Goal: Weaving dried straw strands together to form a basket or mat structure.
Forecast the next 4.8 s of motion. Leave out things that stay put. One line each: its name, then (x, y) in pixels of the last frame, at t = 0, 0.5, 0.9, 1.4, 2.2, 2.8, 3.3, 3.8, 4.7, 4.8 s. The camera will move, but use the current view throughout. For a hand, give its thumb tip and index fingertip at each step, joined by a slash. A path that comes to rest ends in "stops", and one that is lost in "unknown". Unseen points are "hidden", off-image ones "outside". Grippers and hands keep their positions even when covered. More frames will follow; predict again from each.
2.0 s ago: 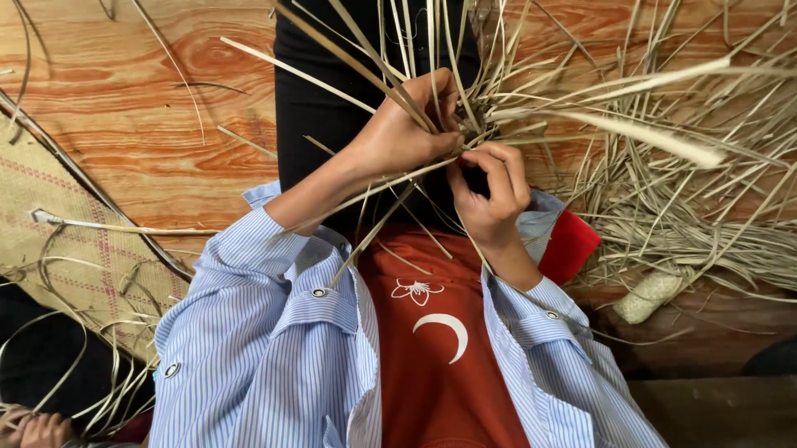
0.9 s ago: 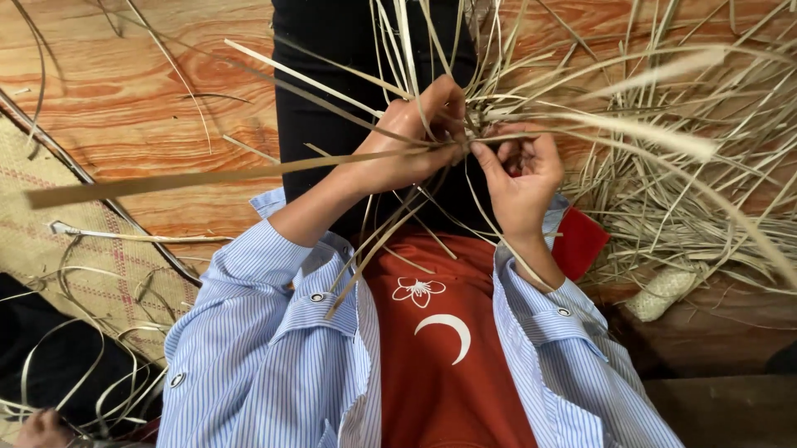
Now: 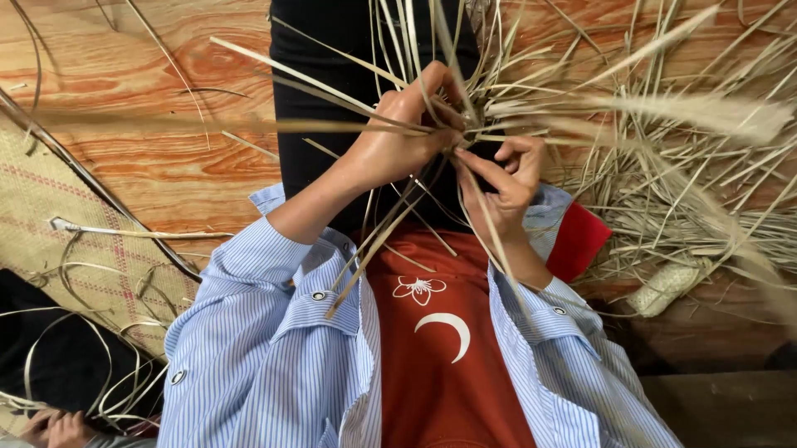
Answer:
partly woven straw piece with long loose strands: (467, 127) (463, 124) (466, 116) (465, 110) (460, 106) (462, 109) (457, 112) (468, 111) (460, 112) (453, 115)
left hand: (450, 139)/(456, 98) (451, 142)/(456, 95) (449, 139)/(460, 89) (458, 134)/(453, 81) (456, 124)/(460, 80) (458, 124)/(456, 78) (416, 91)/(395, 57) (470, 147)/(469, 134) (447, 137)/(433, 134) (445, 138)/(430, 143)
right hand: (456, 160)/(458, 151) (468, 181)/(475, 148) (471, 152)/(490, 144) (467, 148)/(471, 144) (475, 132)/(489, 108) (464, 128)/(473, 122) (466, 128)/(482, 104) (461, 125)/(469, 126) (454, 142)/(456, 148) (450, 144)/(450, 152)

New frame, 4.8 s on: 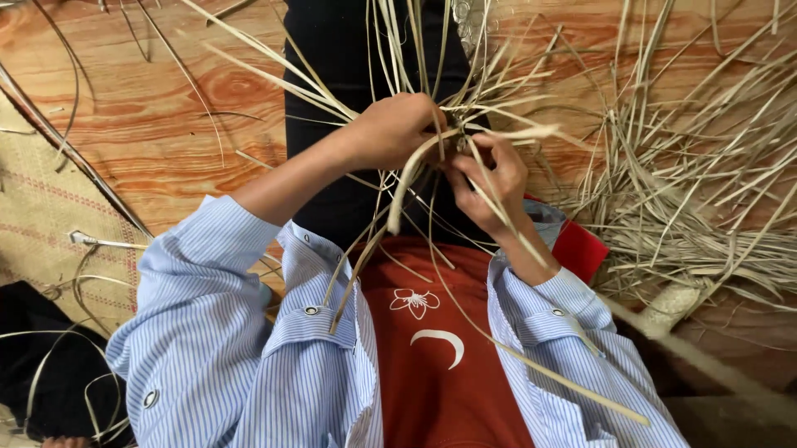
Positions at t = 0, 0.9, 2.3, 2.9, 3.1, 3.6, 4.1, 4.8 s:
left hand: (446, 149)/(431, 154) (449, 149)/(441, 149) (452, 127)/(441, 140) (446, 139)/(437, 138) (442, 142)/(440, 140) (441, 147)/(437, 144) (444, 146)/(436, 147) (439, 146)/(445, 126)
right hand: (451, 156)/(450, 163) (460, 145)/(470, 144) (466, 147)/(458, 129) (453, 146)/(454, 143) (456, 143)/(456, 134) (450, 134)/(460, 121) (452, 154)/(470, 135) (460, 154)/(457, 149)

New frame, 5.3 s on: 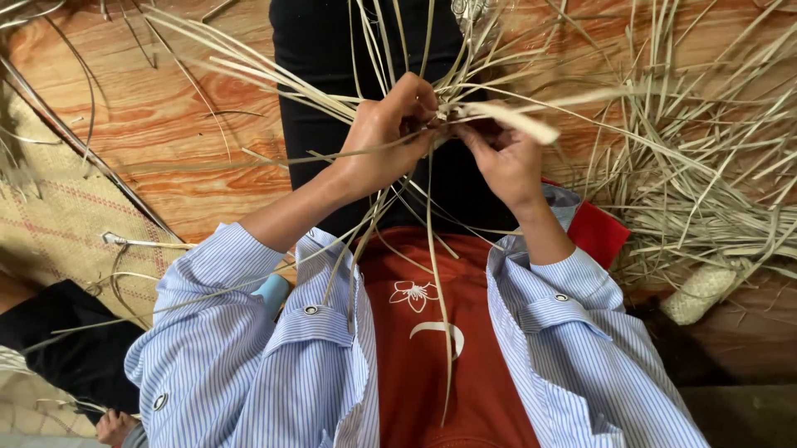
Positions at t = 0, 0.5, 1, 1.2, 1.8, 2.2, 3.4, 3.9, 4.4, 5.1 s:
partly woven straw piece with long loose strands: (442, 112) (439, 112) (445, 114) (445, 117) (440, 116) (438, 115) (425, 106) (426, 105) (431, 109) (427, 123)
left hand: (440, 135)/(430, 106) (437, 137)/(430, 99) (431, 138)/(439, 103) (431, 138)/(444, 105) (427, 133)/(430, 96) (427, 134)/(429, 96) (421, 125)/(420, 117) (425, 132)/(438, 127) (436, 130)/(428, 140) (420, 134)/(411, 130)
right hand: (457, 132)/(465, 108) (451, 139)/(457, 116) (443, 143)/(454, 118) (445, 143)/(453, 119) (438, 157)/(435, 141) (455, 152)/(441, 130) (441, 128)/(437, 122) (428, 129)/(439, 124) (427, 123)/(434, 125) (425, 166)/(429, 142)

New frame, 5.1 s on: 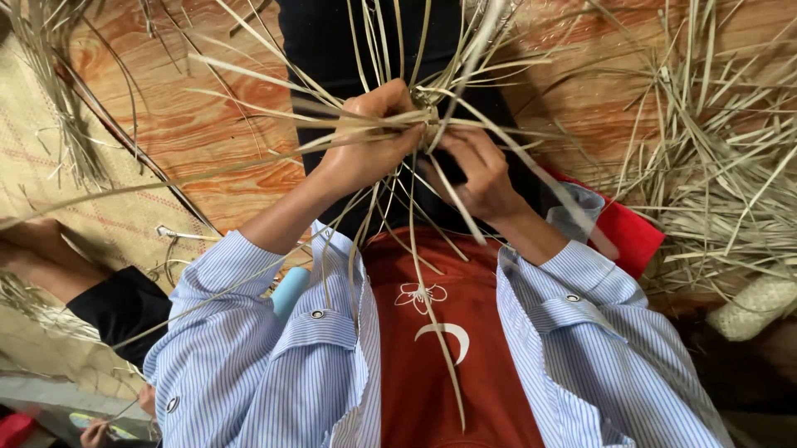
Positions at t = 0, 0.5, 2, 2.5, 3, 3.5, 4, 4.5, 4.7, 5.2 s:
partly woven straw piece with long loose strands: (426, 117) (437, 120) (434, 114) (433, 114) (432, 117) (431, 120) (429, 118) (408, 124) (425, 111) (439, 94)
left hand: (419, 129)/(407, 126) (427, 130)/(414, 115) (433, 127)/(411, 106) (436, 133)/(417, 99) (429, 133)/(415, 96) (429, 139)/(414, 101) (429, 135)/(410, 100) (397, 136)/(371, 94) (408, 126)/(402, 109) (425, 116)/(432, 104)
right hand: (429, 160)/(430, 136) (441, 141)/(444, 125) (446, 137)/(449, 133) (444, 144)/(438, 131) (439, 146)/(444, 132) (436, 148)/(437, 138) (434, 156)/(433, 147) (431, 148)/(425, 120) (427, 127)/(438, 101) (455, 129)/(460, 124)

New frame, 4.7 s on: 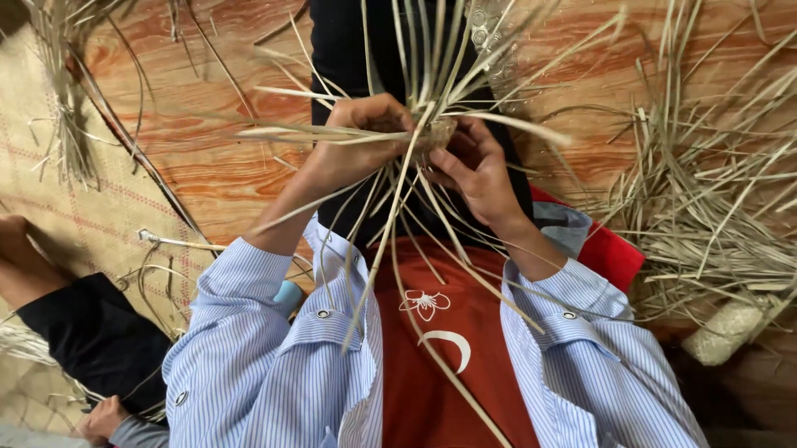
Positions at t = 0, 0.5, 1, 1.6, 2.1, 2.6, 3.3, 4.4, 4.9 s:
partly woven straw piece with long loose strands: (431, 132) (444, 118) (437, 118) (447, 111) (445, 109) (434, 103) (416, 111) (413, 113) (420, 112)
left hand: (416, 144)/(412, 128) (431, 137)/(438, 126) (437, 133)/(435, 114) (435, 123)/(441, 86) (358, 119)/(376, 108) (380, 215)/(390, 203) (415, 116)/(416, 117) (416, 141)/(417, 126) (415, 133)/(413, 130)
right hand: (431, 146)/(441, 124) (457, 150)/(462, 146) (449, 119)/(465, 111) (430, 144)/(465, 118) (439, 130)/(452, 96) (417, 124)/(436, 99) (422, 168)/(441, 112) (428, 100)/(424, 101) (435, 120)/(444, 113)

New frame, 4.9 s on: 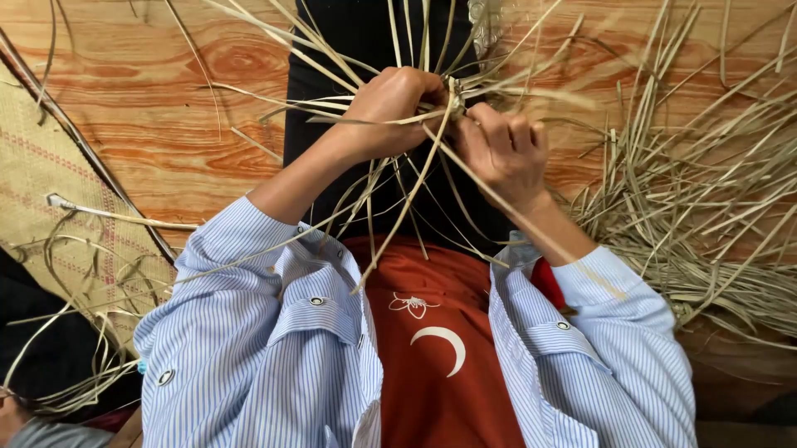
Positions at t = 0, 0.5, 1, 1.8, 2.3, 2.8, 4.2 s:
partly woven straw piece with long loose strands: (451, 100) (448, 102) (439, 98) (447, 105) (448, 105) (451, 112) (504, 66)
left hand: (444, 121)/(441, 118) (438, 116)/(437, 119) (427, 106)/(431, 108) (443, 123)/(443, 123) (447, 113)/(445, 115) (327, 9)/(321, 2) (492, 132)/(501, 96)
right hand: (461, 112)/(473, 106) (466, 118)/(471, 114) (467, 140)/(480, 141) (462, 132)/(468, 110) (427, 151)/(464, 114) (432, 138)/(461, 99) (456, 103)/(473, 58)

